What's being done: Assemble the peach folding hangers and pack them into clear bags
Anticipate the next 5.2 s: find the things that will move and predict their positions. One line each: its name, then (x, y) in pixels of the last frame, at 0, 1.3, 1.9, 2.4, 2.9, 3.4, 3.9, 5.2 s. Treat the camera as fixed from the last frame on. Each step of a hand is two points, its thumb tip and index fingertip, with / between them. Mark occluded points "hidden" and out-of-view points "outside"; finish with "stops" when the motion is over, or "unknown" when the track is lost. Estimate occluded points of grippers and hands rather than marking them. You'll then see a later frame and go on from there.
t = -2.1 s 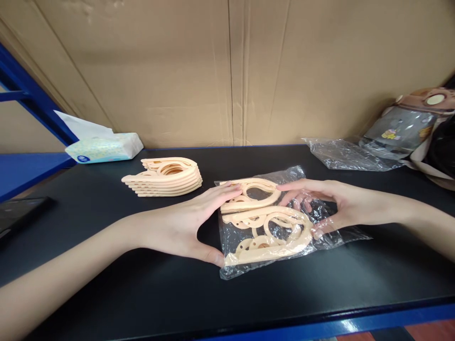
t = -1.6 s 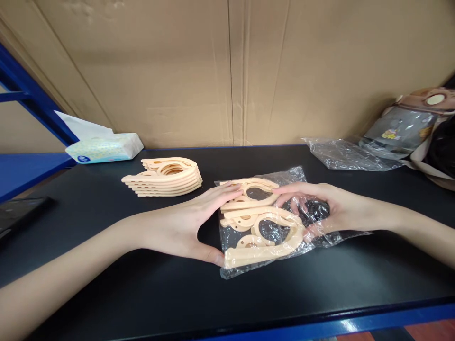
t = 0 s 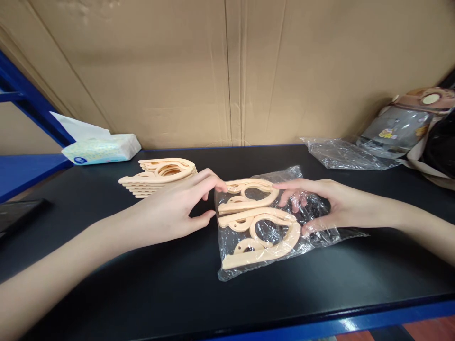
peach folding hanger: (162, 170) (162, 170) (162, 170) (162, 170) (162, 170) (164, 171) (209, 178) (267, 188)
left hand: (213, 209)/(224, 195) (204, 207)/(232, 180) (218, 226)/(236, 185) (204, 210)/(233, 185) (187, 185)/(190, 151) (173, 186)/(172, 160) (221, 201)/(210, 159) (236, 208)/(235, 168)
right hand: (302, 236)/(268, 190) (303, 242)/(267, 195) (304, 242)/(268, 194) (299, 239)/(267, 192) (311, 234)/(278, 178) (308, 240)/(275, 180) (300, 192)/(283, 173) (295, 194)/(289, 182)

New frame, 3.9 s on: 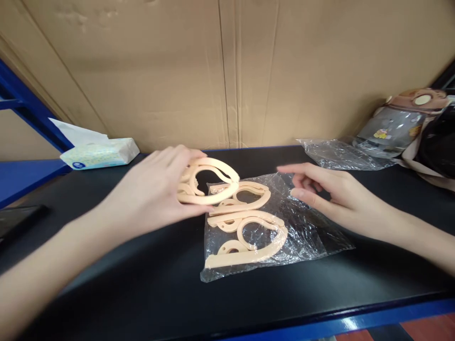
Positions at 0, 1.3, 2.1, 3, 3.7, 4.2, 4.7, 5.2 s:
clear plastic bag of peach hangers: (269, 225) (269, 225) (268, 226) (267, 227) (266, 227) (266, 225) (267, 223) (277, 221)
peach folding hanger: (203, 182) (258, 191) (311, 163) (286, 209) (253, 212) (247, 211) (241, 209) hidden
left hand: (216, 204)/(205, 163) (231, 211)/(229, 171) (239, 230)/(239, 174) (226, 250)/(231, 187) (229, 245)/(233, 185) (231, 235)/(234, 184) (227, 227)/(241, 192) (301, 280)/(287, 217)
right hand: (293, 195)/(277, 175) (287, 196)/(282, 185) (315, 187)/(313, 126) (302, 225)/(281, 178) (291, 219)/(271, 169) (284, 212)/(270, 169) (285, 191)/(278, 169) (289, 192)/(284, 169)

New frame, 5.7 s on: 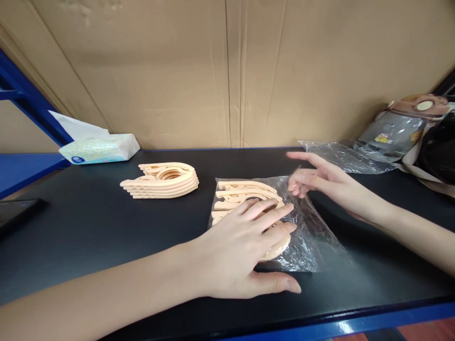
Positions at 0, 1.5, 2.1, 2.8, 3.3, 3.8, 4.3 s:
clear plastic bag of peach hangers: (277, 223) (262, 212) (266, 221) (266, 228) (251, 161) (250, 153) (247, 159)
clear plastic bag: (345, 157) (345, 157) (345, 157) (345, 157) (345, 157) (343, 149) (319, 184)
left hand: (306, 298)/(295, 227) (290, 260)/(306, 251) (301, 295)/(295, 287) (289, 274)/(291, 221) (263, 185)/(264, 168) (263, 171)/(268, 151) (247, 208)/(261, 183)
right hand: (296, 176)/(285, 156) (285, 182)/(273, 163) (280, 186)/(280, 184) (282, 190)/(265, 189) (312, 160)/(311, 150) (331, 160)/(331, 164) (309, 222)/(292, 221)

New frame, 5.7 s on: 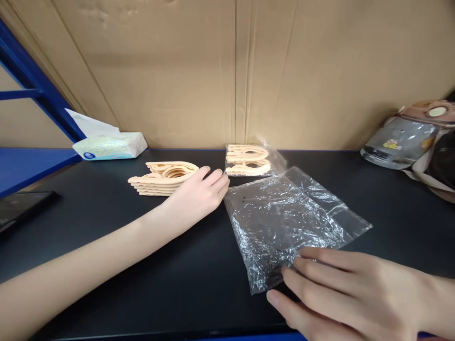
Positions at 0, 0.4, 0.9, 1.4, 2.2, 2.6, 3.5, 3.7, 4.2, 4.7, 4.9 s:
clear plastic bag: (288, 223) (285, 233) (287, 242) (285, 240) (283, 243) (284, 244) (284, 244) (284, 244) (284, 244) (284, 241) (285, 239)
left hand: (216, 187)/(227, 182) (239, 214)/(248, 199) (246, 282)/(250, 200) (236, 316)/(254, 209) (230, 314)/(253, 210) stops
right hand: (299, 320)/(272, 295) (296, 209)/(279, 200) (291, 233)/(268, 200) (290, 240)/(268, 195) (297, 239)/(275, 194) stops

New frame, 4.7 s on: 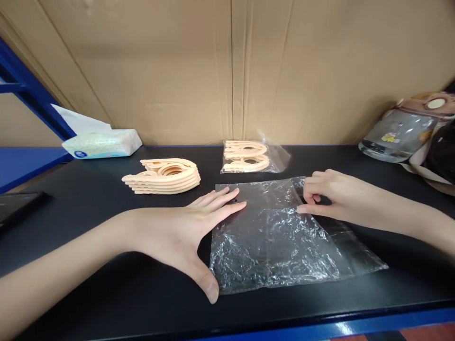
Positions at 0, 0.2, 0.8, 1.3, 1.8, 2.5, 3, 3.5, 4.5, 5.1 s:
clear plastic bag: (283, 237) (284, 235) (294, 244) (292, 243) (269, 238) hidden hidden (262, 233) (258, 246) (258, 246)
peach folding hanger: (164, 170) (164, 170) (164, 170) (164, 170) (164, 170) (164, 170) (164, 170) (162, 168) (262, 219) (267, 207)
left hand: (213, 300)/(244, 202) (214, 298)/(241, 193) (220, 298)/(242, 184) (219, 284)/(237, 185) (202, 289)/(223, 187) (169, 168)/(175, 137) (155, 174)/(164, 146) (159, 176)/(169, 151) (251, 235)/(272, 185) (238, 226)/(244, 179)
right hand: (301, 209)/(314, 209) (296, 204)/(309, 219) (290, 254)/(258, 212) (289, 254)/(257, 210) unknown

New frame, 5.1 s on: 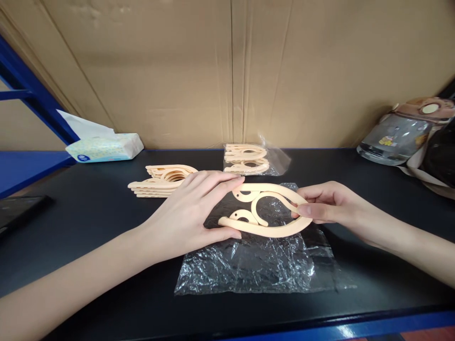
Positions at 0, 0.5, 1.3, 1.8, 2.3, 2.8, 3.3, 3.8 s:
clear plastic bag: (259, 248) (259, 248) (259, 248) (259, 248) (259, 248) (260, 242) (261, 241) (262, 235)
peach folding hanger: (267, 210) (269, 214) (268, 215) (267, 211) (272, 217) (326, 185) (324, 189) (286, 200)
left hand: (239, 229)/(245, 183) (241, 244)/(248, 176) (242, 249)/(261, 194) (238, 233)/(245, 183) (250, 240)/(251, 190) (229, 230)/(237, 183) (232, 236)/(238, 190) (235, 239)/(239, 191)
right hand: (291, 210)/(291, 222) (294, 214)/(296, 227) (295, 218)/(292, 227) (293, 214)/(297, 227) (283, 248)/(269, 190) (331, 194)/(312, 147) (333, 198)/(311, 165) (297, 222)/(281, 178)

